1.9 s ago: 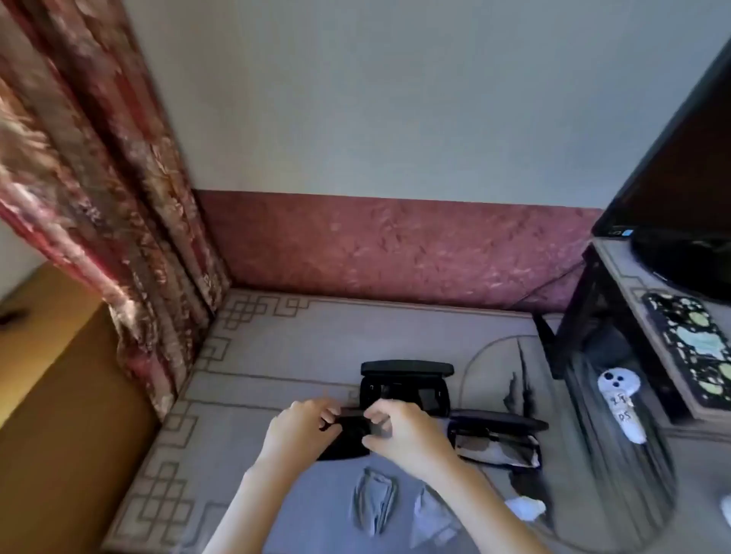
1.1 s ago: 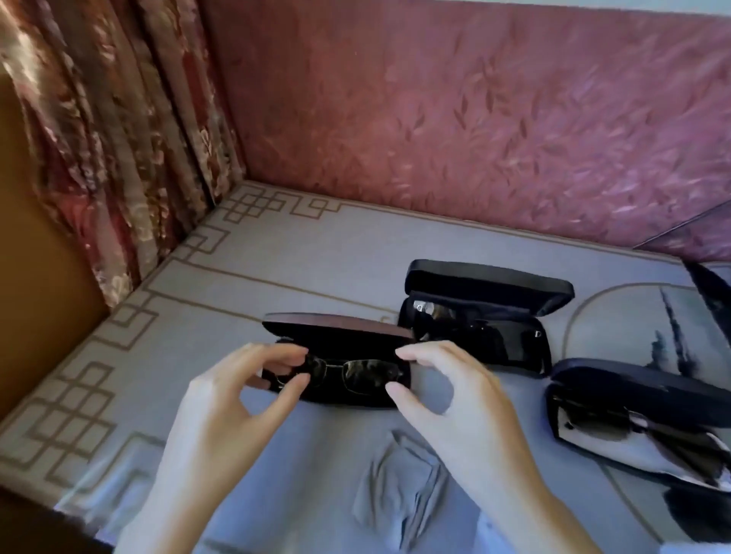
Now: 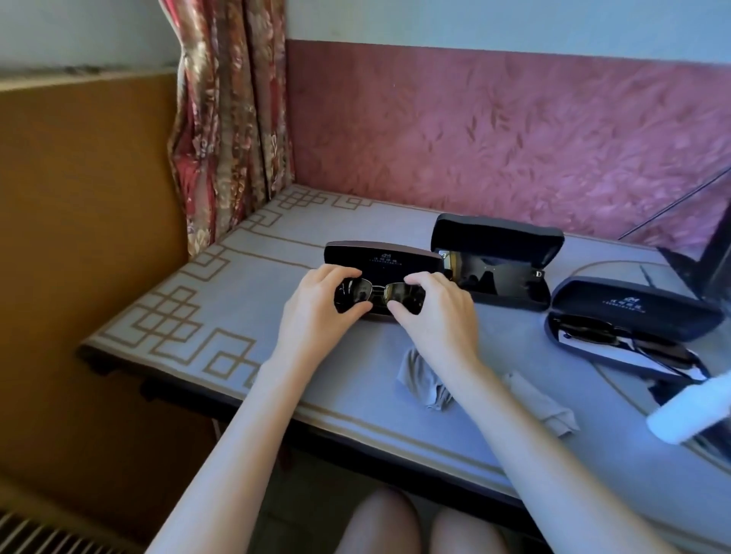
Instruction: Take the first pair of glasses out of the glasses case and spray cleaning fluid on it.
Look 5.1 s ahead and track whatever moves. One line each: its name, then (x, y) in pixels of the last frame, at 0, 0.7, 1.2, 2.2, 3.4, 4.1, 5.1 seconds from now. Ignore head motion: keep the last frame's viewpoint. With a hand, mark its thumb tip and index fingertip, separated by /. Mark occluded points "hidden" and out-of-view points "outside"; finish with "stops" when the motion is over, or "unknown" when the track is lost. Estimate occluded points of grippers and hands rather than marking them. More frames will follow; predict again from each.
metal-framed sunglasses: (378, 294) (384, 278) (420, 275) (426, 263) (551, 333) (496, 322) (471, 320)
small white spray bottle: (692, 410) (692, 410) (692, 410) (692, 410) (697, 405) (640, 398) (574, 360)
left hand: (367, 301)/(358, 270) (363, 293)/(360, 255) (404, 296)/(378, 250) (408, 289)/(380, 249) (520, 368)/(507, 295) (468, 363)/(446, 293) (449, 360)/(423, 292)
right hand: (391, 296)/(407, 272) (398, 295)/(414, 270) (438, 297)/(446, 265) (504, 280)/(474, 265) (674, 396)/(699, 385) (645, 349)/(606, 290) (527, 356)/(535, 305)

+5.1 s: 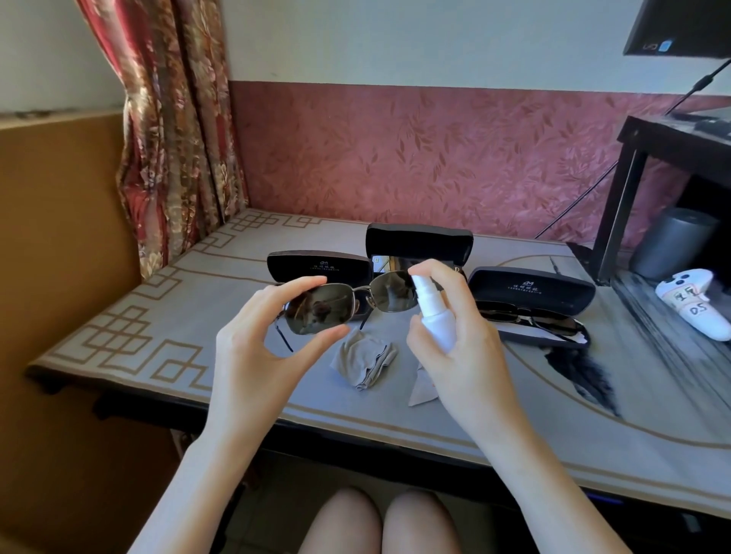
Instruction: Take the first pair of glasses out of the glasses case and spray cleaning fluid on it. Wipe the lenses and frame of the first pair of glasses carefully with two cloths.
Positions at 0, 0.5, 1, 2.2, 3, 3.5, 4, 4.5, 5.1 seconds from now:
metal-framed sunglasses: (361, 297) (359, 297) (358, 298) (352, 296) (335, 292) (303, 291) (300, 290) (296, 292) (294, 294)
small white spray bottle: (436, 320) (458, 318) (445, 318) (435, 320) (535, 354) (504, 347) stops
gray cleaning cloth: (364, 360) (364, 360) (364, 360) (364, 360) (364, 360) (364, 360) (363, 367) (368, 366) (388, 373)
left hand: (347, 331)/(325, 280) (343, 330)/(322, 280) (343, 332)/(321, 279) (339, 329)/(316, 278) (323, 326)/(299, 278) (291, 323)/(267, 278) (286, 321)/(263, 276) (281, 325)/(259, 276) (279, 328)/(259, 280)
right hand: (415, 325)/(406, 280) (434, 321)/(432, 278) (421, 321)/(421, 270) (430, 318)/(448, 256) (523, 335)/(533, 294) (346, 374)/(346, 366) (377, 369)/(359, 365) (380, 328)/(378, 338) (394, 370)/(371, 336)

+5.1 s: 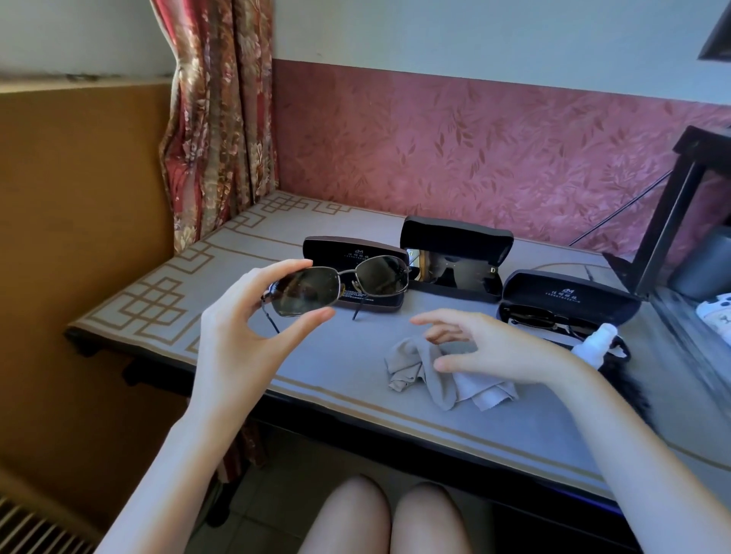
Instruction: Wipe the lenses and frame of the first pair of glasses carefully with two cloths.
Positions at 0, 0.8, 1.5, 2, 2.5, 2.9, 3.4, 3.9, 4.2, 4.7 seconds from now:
metal-framed sunglasses: (347, 280) (349, 281) (344, 283) (365, 287) (366, 287) (363, 284) (363, 276) (372, 279) (372, 284) (350, 284)
gray cleaning cloth: (423, 368) (400, 228) (380, 291) (408, 315) (421, 316) (405, 311) (431, 301) (422, 298) (405, 287) (394, 296)
left hand: (331, 313)/(312, 262) (332, 313)/(315, 260) (329, 312)/(313, 259) (341, 313)/(328, 260) (340, 312)/(327, 259) (349, 311)/(338, 257) (338, 299)/(323, 245) (349, 305)/(336, 251) (360, 309)/(347, 256) (350, 306)/(336, 256)
right hand: (430, 366)/(407, 329) (413, 195)/(408, 195) (421, 232)/(402, 230) (380, 299)/(391, 305) (403, 327)/(410, 308) (358, 274)/(412, 290) (420, 278)/(396, 269) (396, 309)/(406, 287) (371, 251)/(390, 269) (377, 275)/(356, 244)

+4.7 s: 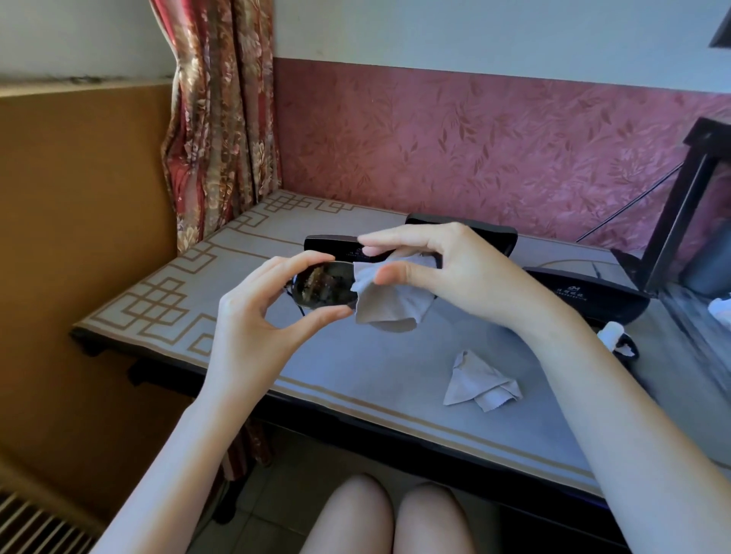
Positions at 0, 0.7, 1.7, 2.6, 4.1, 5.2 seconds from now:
metal-framed sunglasses: (347, 283) (351, 281) (402, 283) (393, 283) (413, 279) (390, 284)
gray cleaning cloth: (392, 295) (397, 295) (365, 298) (355, 298) (366, 298) (349, 320)
left hand: (347, 306)/(333, 255) (353, 303)/(339, 254) (369, 275)/(379, 259) (375, 250)/(336, 288) (385, 276)/(374, 276) (363, 319)/(356, 298)
right hand: (374, 274)/(354, 243) (425, 308)/(425, 263) (422, 305)/(425, 260) (415, 308)/(420, 261) (416, 300)/(423, 258) (420, 302)/(423, 261)

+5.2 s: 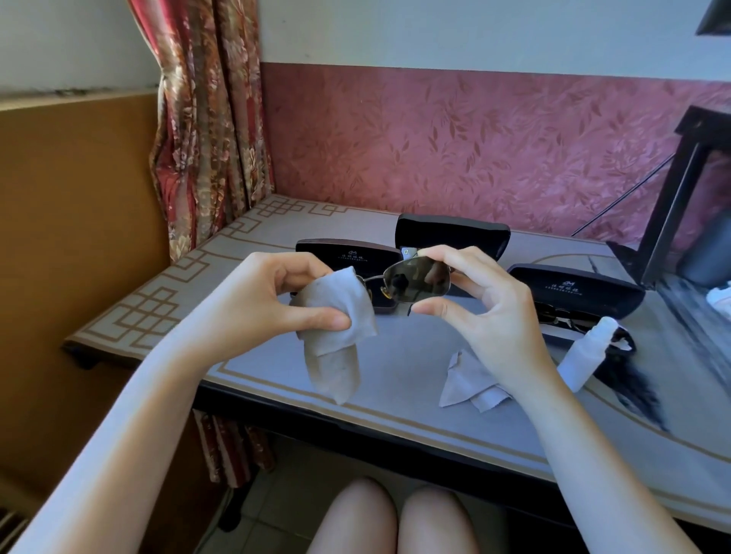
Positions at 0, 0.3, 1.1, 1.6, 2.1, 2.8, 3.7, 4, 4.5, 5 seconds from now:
metal-framed sunglasses: (378, 287) (400, 283) (380, 282) (397, 279) (381, 286) (390, 282) (385, 289) (384, 290) (393, 287) (398, 294)
gray cleaning cloth: (337, 326) (352, 310) (331, 305) (355, 298) (336, 303) (344, 306) (339, 314) (332, 313) (348, 300) (364, 303)
left hand: (350, 324)/(343, 303) (379, 296)/(357, 294) (324, 268)/(339, 275) (367, 270)/(365, 281) (338, 272)/(343, 284) (367, 309)/(355, 276) (336, 321)/(365, 282) (326, 291)/(352, 278) (355, 269)/(356, 284) (383, 277)/(349, 298)
right hand: (408, 304)/(411, 263) (407, 308)/(412, 264) (417, 302)/(423, 256) (412, 305)/(417, 259) (418, 305)/(425, 262) (419, 302)/(424, 257) (423, 309)/(427, 260) (423, 311)/(426, 264) (427, 310)/(432, 262) (424, 319)/(427, 272)

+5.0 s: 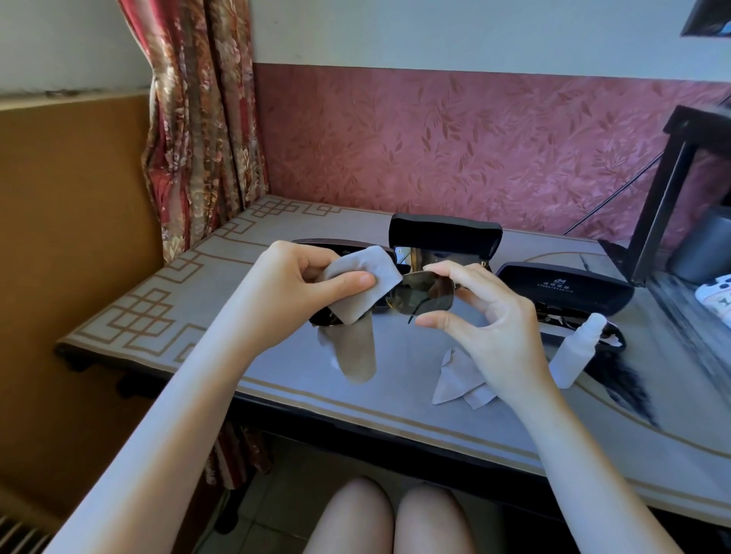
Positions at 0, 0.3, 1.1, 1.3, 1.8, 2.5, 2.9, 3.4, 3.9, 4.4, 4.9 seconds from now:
metal-framed sunglasses: (389, 292) (386, 291) (383, 284) (392, 282) (400, 270) (384, 282) (373, 280) stops
gray cleaning cloth: (355, 302) (353, 299) (321, 283) (260, 246) (298, 349) (303, 360) stops
pale lavender cleaning cloth: (463, 379) (463, 379) (463, 379) (463, 379) (463, 379) (463, 379) (463, 379) (463, 379) (464, 383) (471, 377) (447, 311)
left hand: (375, 276)/(341, 297) (363, 270)/(354, 293) (321, 260)/(325, 274) (253, 225)/(251, 259) (320, 320)/(301, 343) (369, 320)/(347, 246) (349, 313)/(341, 259) stops
right hand: (415, 317)/(418, 270) (416, 312)/(421, 266) (420, 307)/(424, 261) (426, 303)/(433, 258) (429, 294)/(438, 256) (415, 308)/(422, 265) (444, 311)/(440, 276) (442, 389)/(443, 377) (440, 396)/(434, 385) (439, 338)/(445, 343) (441, 251)/(444, 260)

